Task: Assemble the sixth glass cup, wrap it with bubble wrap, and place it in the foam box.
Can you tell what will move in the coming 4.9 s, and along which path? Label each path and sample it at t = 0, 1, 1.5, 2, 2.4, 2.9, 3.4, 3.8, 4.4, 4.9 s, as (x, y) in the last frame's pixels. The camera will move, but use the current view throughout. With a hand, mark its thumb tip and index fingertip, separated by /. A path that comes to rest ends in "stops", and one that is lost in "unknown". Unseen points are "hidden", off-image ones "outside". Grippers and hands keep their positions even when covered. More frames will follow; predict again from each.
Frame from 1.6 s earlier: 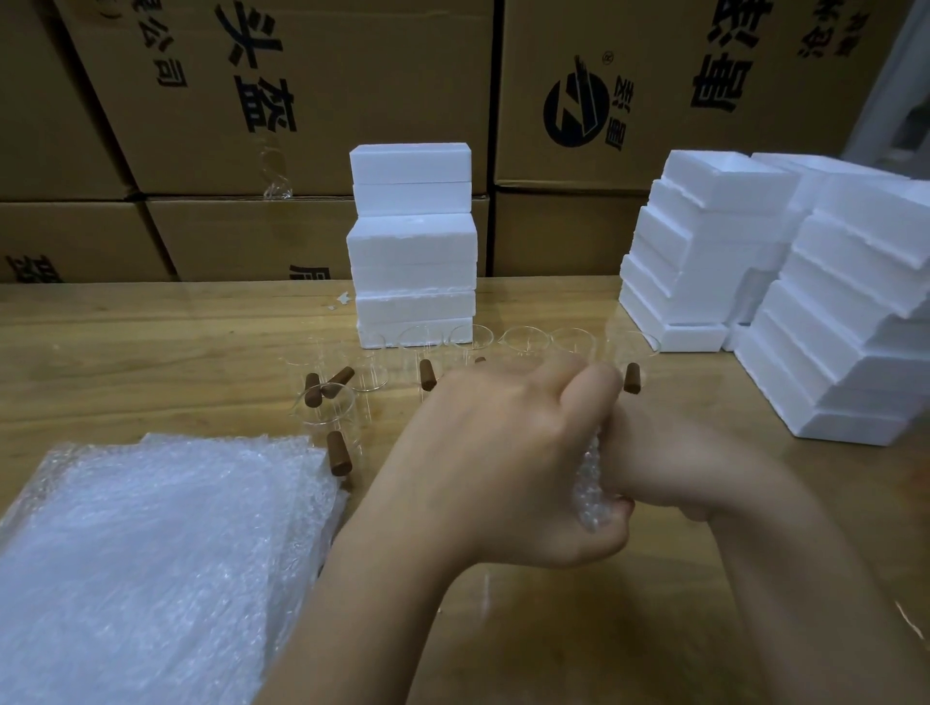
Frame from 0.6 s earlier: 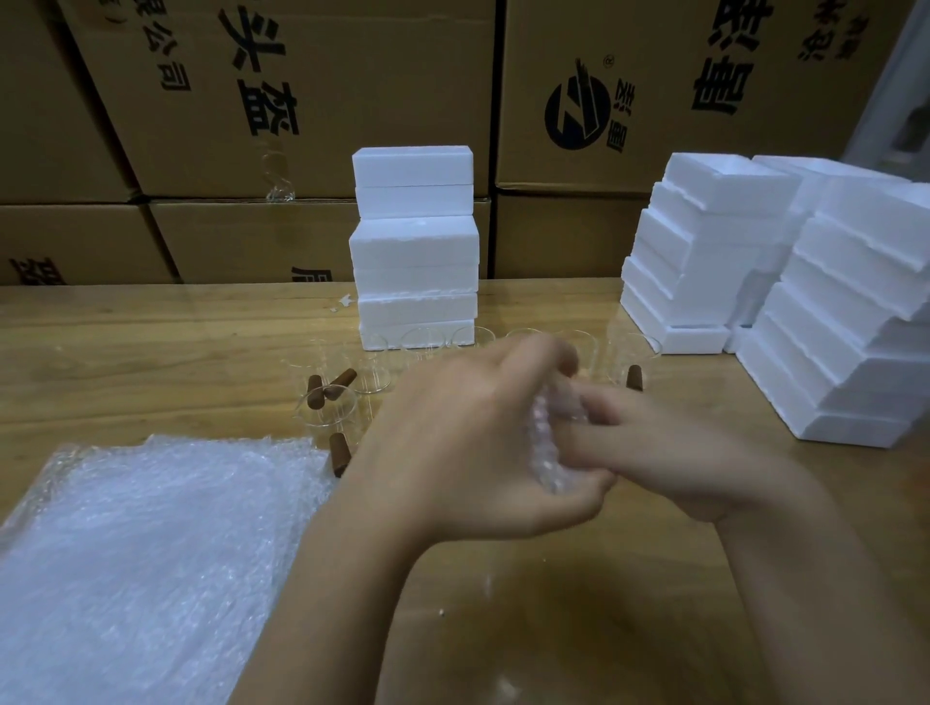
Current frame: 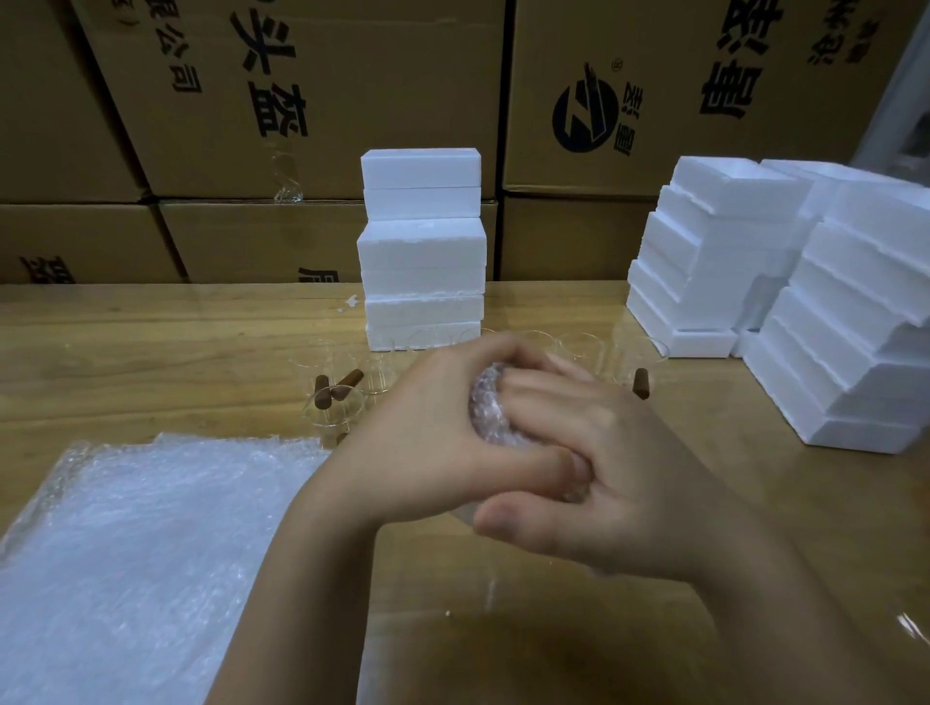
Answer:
bubble-wrapped glass cup: (497, 429) (495, 465) (479, 453) (497, 413) (489, 440) (508, 475) (509, 478) (510, 476) (514, 476) (518, 474)
white foam box base: (894, 219) (894, 219) (894, 219) (894, 219) (894, 219) (894, 219) (894, 219) (894, 219) (894, 219) outside
left hand: (574, 469)/(574, 391) (538, 452)/(546, 398) (526, 451)/(532, 403) (529, 387)/(507, 357) (526, 435)/(501, 400) (488, 435)/(509, 438) (490, 442)/(513, 429) (452, 416)/(482, 420) (511, 487)/(476, 431) (544, 509)/(459, 418)
right hand: (458, 488)/(530, 469) (479, 462)/(467, 435) (453, 501)/(482, 485) (532, 372)/(513, 413) (522, 410)/(539, 447) (533, 442)/(547, 466) (527, 446)/(537, 471) (569, 414)/(559, 442) (668, 360)/(651, 366) (920, 254)/outside

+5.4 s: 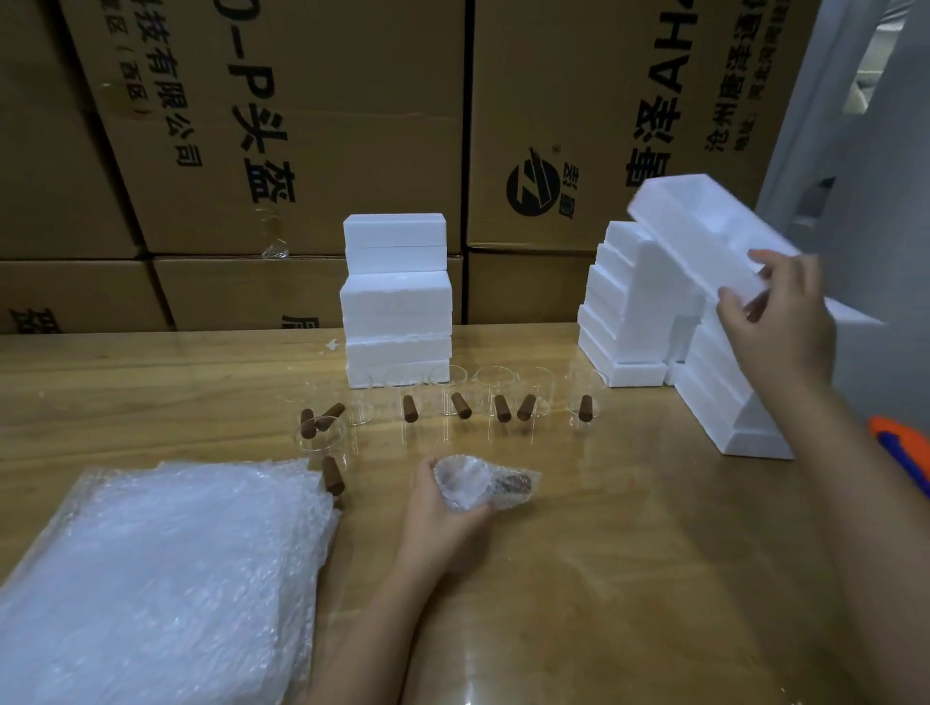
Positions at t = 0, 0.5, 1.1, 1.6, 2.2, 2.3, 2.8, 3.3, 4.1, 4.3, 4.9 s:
bubble-wrapped glass cup: (480, 484) (437, 466) (484, 448) (476, 460) (474, 468) stops
white foam box base: (715, 243) (511, 448) (503, 495) (502, 494) (497, 493) (495, 493) (493, 493) (492, 493) (493, 505) stops
white foam box lid: (843, 326) (843, 326) (843, 326) (843, 326) (843, 326) (843, 326) (843, 326) (843, 326) (843, 326) (785, 313) (680, 267)
left hand: (494, 501)/(453, 456) (446, 491)/(418, 434) (493, 463)/(463, 412) (485, 475)/(454, 429) (436, 451)/(448, 435) (436, 452)/(448, 436) (438, 452)/(450, 444) (396, 454)/(414, 473) (416, 473)/(420, 469) stops
right hand: (726, 291)/(750, 258) (551, 472)/(556, 479) (546, 489)/(551, 515) (546, 489)/(553, 516) (550, 474)/(534, 457) (541, 480)/(523, 460) (530, 488)/(514, 457) (542, 478)/(555, 438) (647, 392)/(649, 359) (793, 345)/(811, 282) (714, 355)/(727, 272)

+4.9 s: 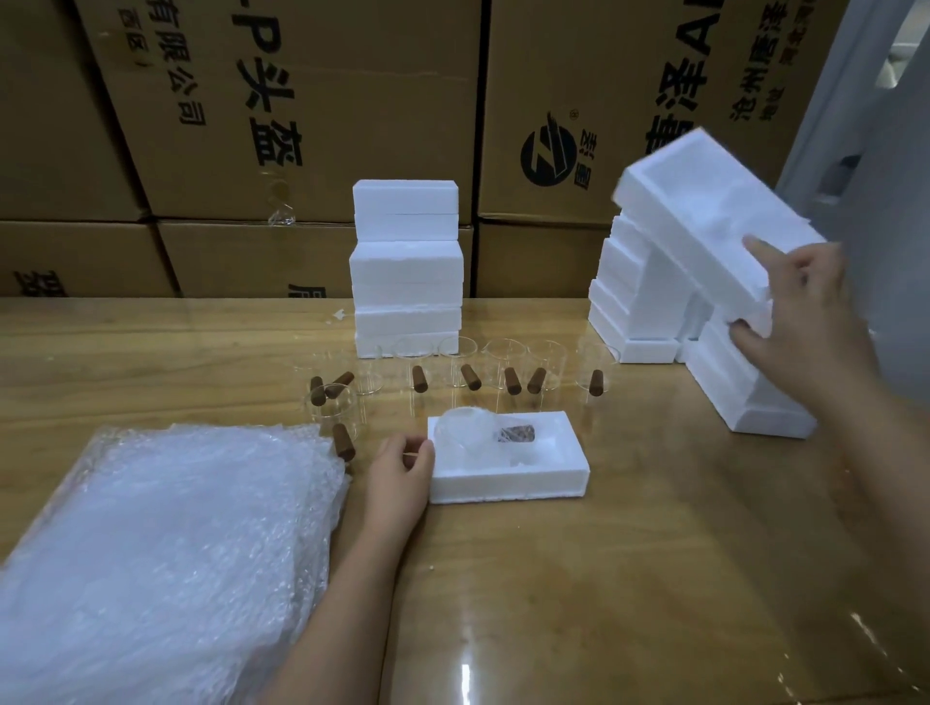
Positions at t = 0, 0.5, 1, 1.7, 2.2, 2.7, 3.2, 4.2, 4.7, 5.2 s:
white foam box base: (507, 461) (507, 461) (507, 461) (507, 461) (507, 461) (512, 480) (509, 484) (532, 486) (520, 471) (530, 483)
white foam box lid: (721, 225) (522, 395) (512, 423) (508, 424) (508, 424) (508, 424) (508, 424) (535, 422) (526, 409) (530, 419)
left hand: (424, 441)/(428, 439) (388, 426)/(413, 422) (431, 433)/(426, 414) (430, 429)/(433, 423) (430, 431)/(433, 417) (448, 436)/(436, 414) (452, 431)/(449, 450) (488, 419)/(455, 383) (477, 384)/(454, 331) (473, 439)/(517, 393)
right hand: (735, 329)/(754, 242) (594, 361)/(578, 386) (569, 389)/(555, 403) (562, 394)/(560, 406) (566, 398)/(552, 376) (566, 400)/(555, 380) (564, 392)/(565, 414) (602, 408)/(585, 413) (594, 409)/(564, 410) (594, 410)/(548, 425)

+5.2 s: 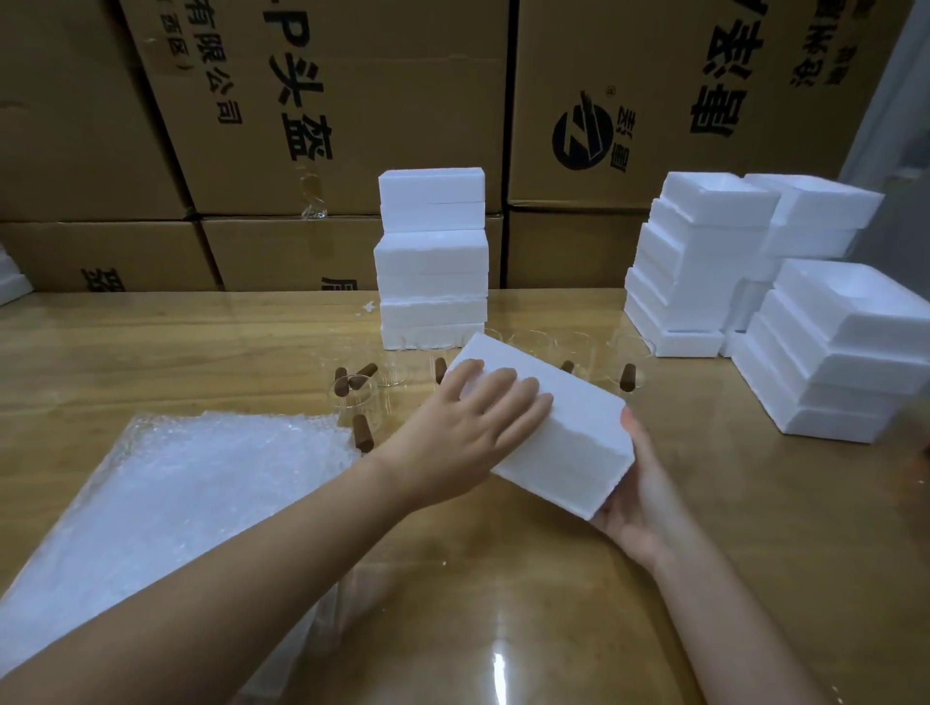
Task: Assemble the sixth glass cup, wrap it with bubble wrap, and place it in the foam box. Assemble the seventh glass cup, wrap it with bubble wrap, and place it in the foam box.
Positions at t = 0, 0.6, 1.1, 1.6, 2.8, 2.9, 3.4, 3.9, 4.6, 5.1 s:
white foam box base: (538, 483) (447, 240) (438, 233) (442, 227) (445, 227) (433, 229) stops
white foam box lid: (546, 414) (446, 205) (433, 198) (439, 196) (440, 194) (430, 198) stops
left hand: (489, 434)/(535, 387) (407, 272)/(414, 190) (406, 258)/(409, 189) (436, 246)/(420, 179) (435, 240)/(428, 178) (435, 232)/(433, 181) (471, 270)/(482, 267) (497, 492)/(487, 495) (471, 459)/(467, 469) unknown
right hand: (619, 406)/(571, 421) (604, 434)/(586, 442) (604, 440)/(589, 450) (605, 441)/(588, 449) (606, 441)/(589, 450) (604, 440)/(589, 450) (604, 434)/(586, 447) (509, 487)/(512, 494) (467, 425)/(458, 422) (363, 444)/(351, 450)

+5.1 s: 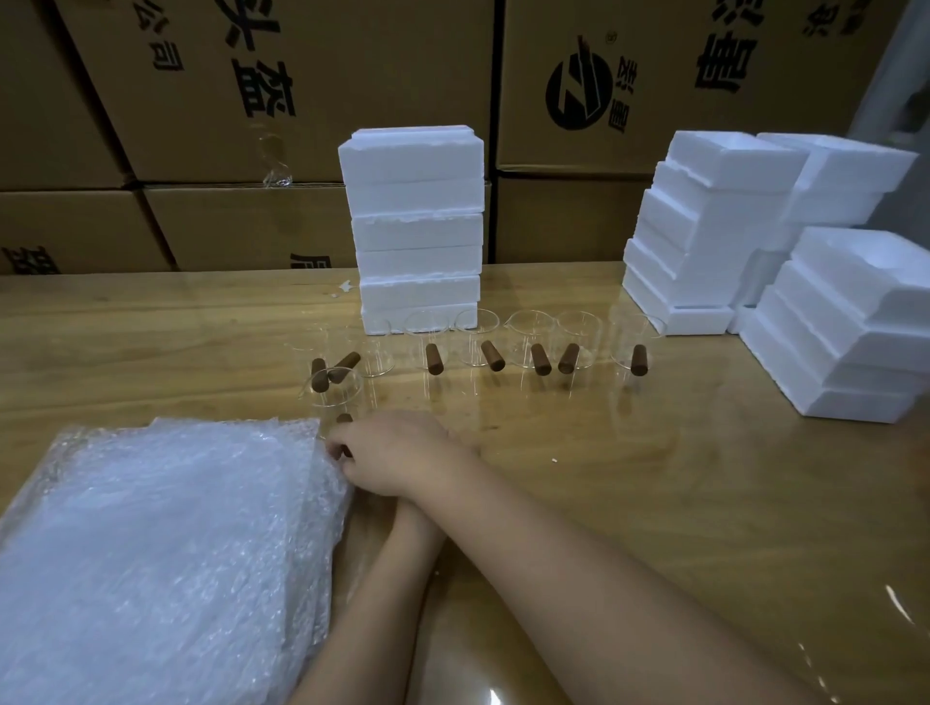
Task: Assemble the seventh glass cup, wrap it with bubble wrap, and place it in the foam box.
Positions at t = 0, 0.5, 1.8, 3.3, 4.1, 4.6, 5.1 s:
glass cup with wooden handle: (337, 404) (450, 370) (512, 401) (508, 409) (510, 407) (499, 421) (476, 425)
right hand: (349, 449)/(336, 456) (492, 388)/(475, 395) (557, 403)/(544, 437) (514, 439)/(506, 444) (509, 446)/(521, 470) (506, 462)/(518, 440) (480, 472)/(502, 399)

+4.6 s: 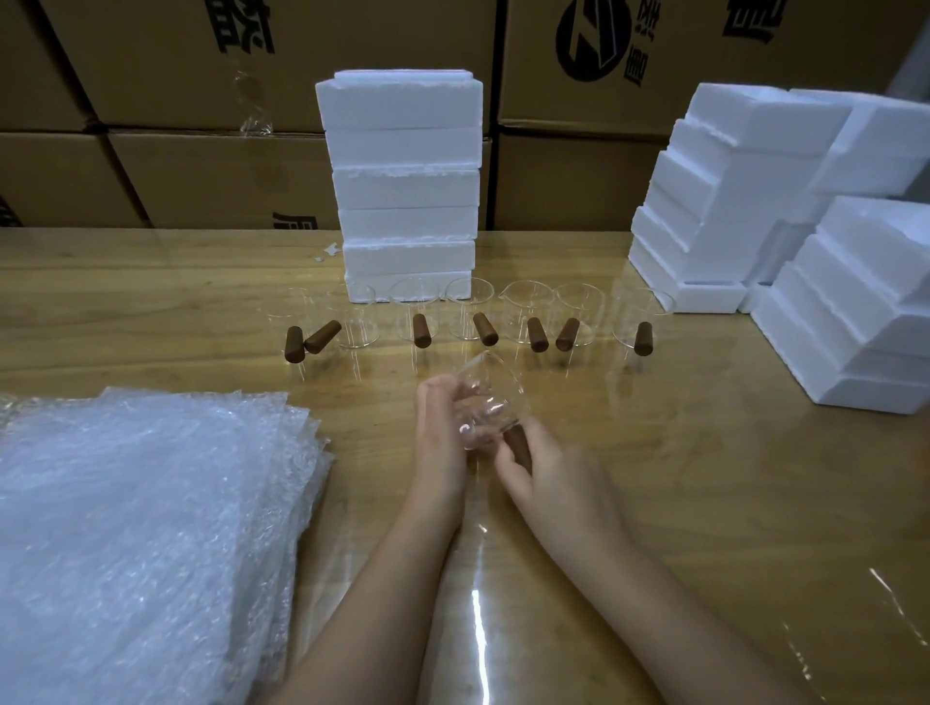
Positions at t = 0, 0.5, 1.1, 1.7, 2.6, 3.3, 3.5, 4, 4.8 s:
glass cup with wooden handle: (488, 400) (463, 403) (460, 403) (479, 418) (439, 399) (484, 437) (493, 433) (487, 429) (435, 395)
left hand: (462, 377)/(473, 373) (421, 374)/(468, 383) (419, 379)/(469, 384) (457, 377)/(511, 388) (406, 376)/(456, 385) (461, 383)/(491, 403) (480, 402)/(500, 406) (467, 381)/(502, 399) (402, 376)/(443, 378)
right hand: (493, 446)/(508, 422) (464, 457)/(492, 377) (449, 473)/(458, 394) (489, 432)/(478, 356) (462, 456)/(462, 382) (476, 452)/(469, 378) (487, 438)/(488, 362) (506, 421)/(512, 352) (460, 457)/(455, 384)

